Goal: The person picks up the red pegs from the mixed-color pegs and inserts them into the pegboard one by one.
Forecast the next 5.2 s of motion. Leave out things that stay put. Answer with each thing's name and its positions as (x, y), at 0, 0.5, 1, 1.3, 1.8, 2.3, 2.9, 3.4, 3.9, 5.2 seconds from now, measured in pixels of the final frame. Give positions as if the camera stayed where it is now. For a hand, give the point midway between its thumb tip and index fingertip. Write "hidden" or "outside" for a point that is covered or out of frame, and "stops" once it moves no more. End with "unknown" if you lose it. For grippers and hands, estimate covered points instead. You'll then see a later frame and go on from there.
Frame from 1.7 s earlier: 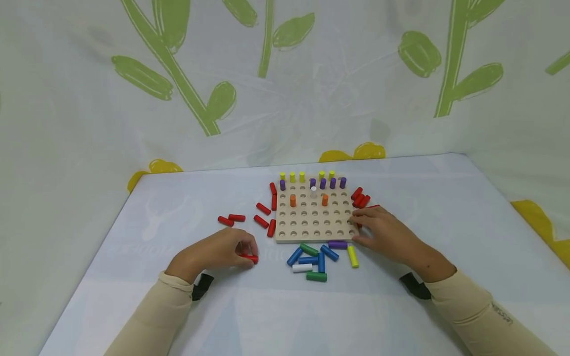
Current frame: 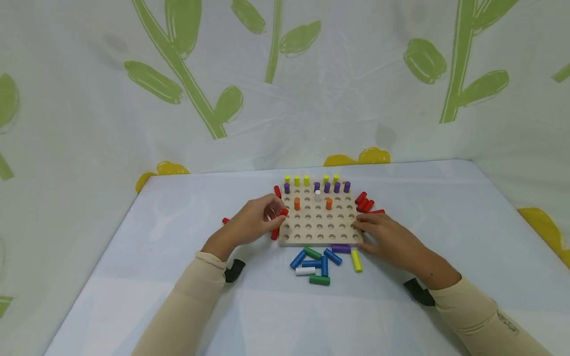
left hand: (283, 218) (283, 218) (283, 220) (283, 220) (284, 222) (284, 224) (279, 219) (248, 209) (242, 220) (244, 218)

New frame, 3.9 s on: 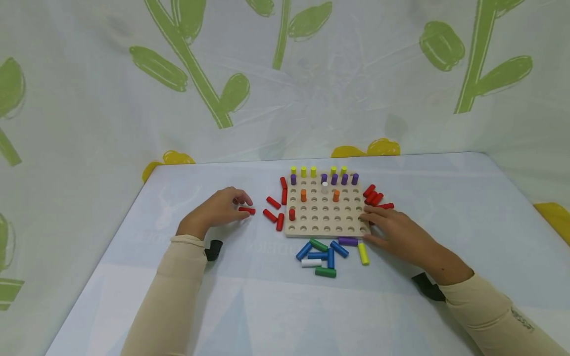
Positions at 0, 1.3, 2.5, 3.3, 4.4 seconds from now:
red peg: (248, 211) (247, 206) (260, 200) (279, 211) (290, 224)
left hand: (248, 211) (249, 209) (265, 205) (279, 218) (287, 226)

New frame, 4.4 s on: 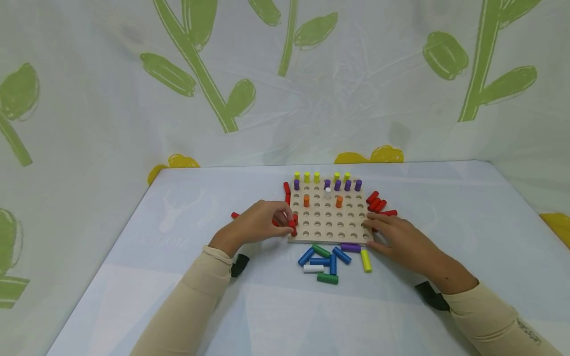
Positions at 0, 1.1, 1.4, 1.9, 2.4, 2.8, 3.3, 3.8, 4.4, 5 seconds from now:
red peg: (235, 216) (235, 216) (235, 216) (235, 216) (241, 217) (242, 217) (250, 214) (263, 206) (284, 202) (300, 205)
left hand: (290, 230) (269, 217) (252, 215) (244, 222) (242, 222) (242, 221) (251, 218) (266, 209) (288, 207) (302, 210)

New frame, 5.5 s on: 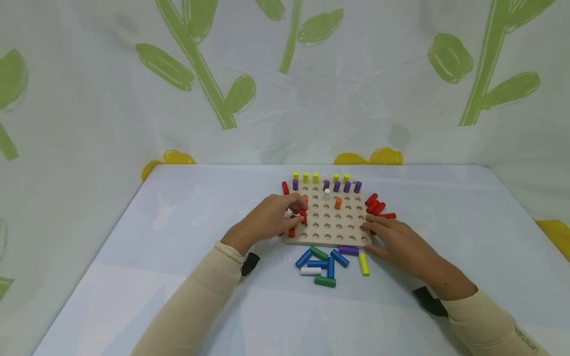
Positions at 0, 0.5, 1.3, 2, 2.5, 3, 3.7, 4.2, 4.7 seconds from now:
left hand: (303, 217) (304, 221) (304, 220) (305, 222) (294, 206) (279, 200) (276, 209) stops

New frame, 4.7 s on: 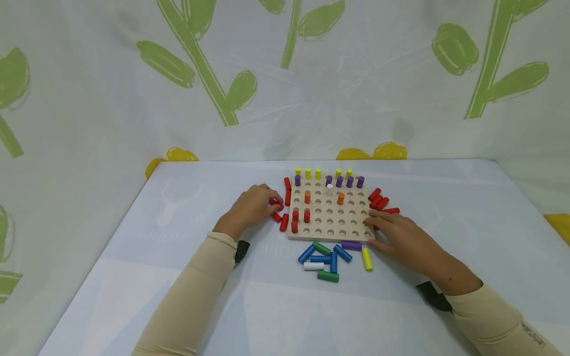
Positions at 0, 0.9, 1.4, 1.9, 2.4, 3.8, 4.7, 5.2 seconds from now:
red peg: (277, 204) (276, 205) (276, 201) (280, 197) (290, 191) (302, 200) (305, 220) (305, 224)
left hand: (279, 208) (279, 208) (279, 205) (283, 201) (292, 195) (305, 205) (305, 220) (305, 225)

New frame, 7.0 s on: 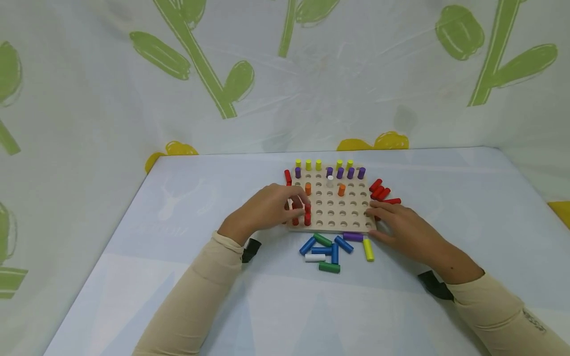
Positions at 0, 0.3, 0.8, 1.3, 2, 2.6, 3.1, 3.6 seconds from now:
left hand: (304, 211) (296, 201) (279, 195) (277, 209) (278, 213) (277, 213) (278, 213) (280, 206)

